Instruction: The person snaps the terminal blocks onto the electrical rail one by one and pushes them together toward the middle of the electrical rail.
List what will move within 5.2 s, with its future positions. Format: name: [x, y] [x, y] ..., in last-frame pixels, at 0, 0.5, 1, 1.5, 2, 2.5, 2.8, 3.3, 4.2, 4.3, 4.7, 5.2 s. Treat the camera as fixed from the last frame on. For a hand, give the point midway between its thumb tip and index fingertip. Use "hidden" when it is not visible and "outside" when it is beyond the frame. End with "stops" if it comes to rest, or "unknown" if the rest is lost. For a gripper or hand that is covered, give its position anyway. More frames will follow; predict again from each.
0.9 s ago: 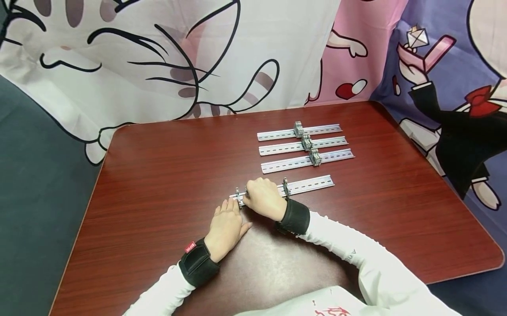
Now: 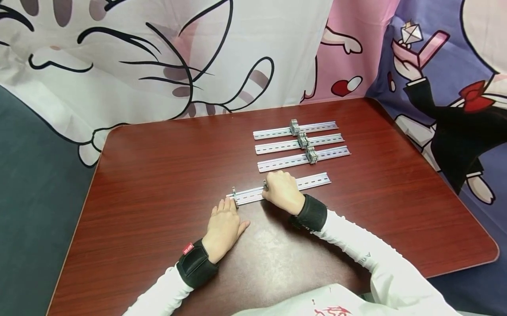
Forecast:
gray terminal block: [265, 188] [276, 186] [279, 186] stops
gray terminal block: [235, 197] [235, 197] [235, 197] [235, 197] [235, 196] [236, 197] [242, 195] [253, 192] [272, 188] [273, 188] [276, 186] [277, 187]
right hand: [263, 192] [274, 189] [278, 188] [253, 190] [229, 201] [230, 200] [237, 199] [249, 196] [271, 191] [272, 191] [275, 191] [277, 187]

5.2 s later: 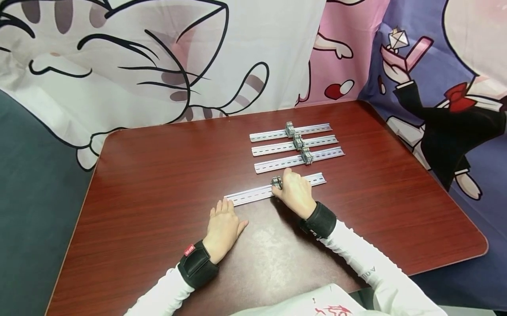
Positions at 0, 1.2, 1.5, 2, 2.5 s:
slotted metal rail: [275, 190] [275, 190] [275, 190] [287, 186] hidden
gray terminal block: [277, 186] [277, 186] [277, 186] [290, 183] hidden
gray terminal block: [274, 187] [275, 187] [275, 187] [287, 184] hidden
left hand: [232, 212] [233, 212] [233, 211] [250, 209] unknown
right hand: [274, 187] [276, 188] [292, 186] [310, 189] unknown

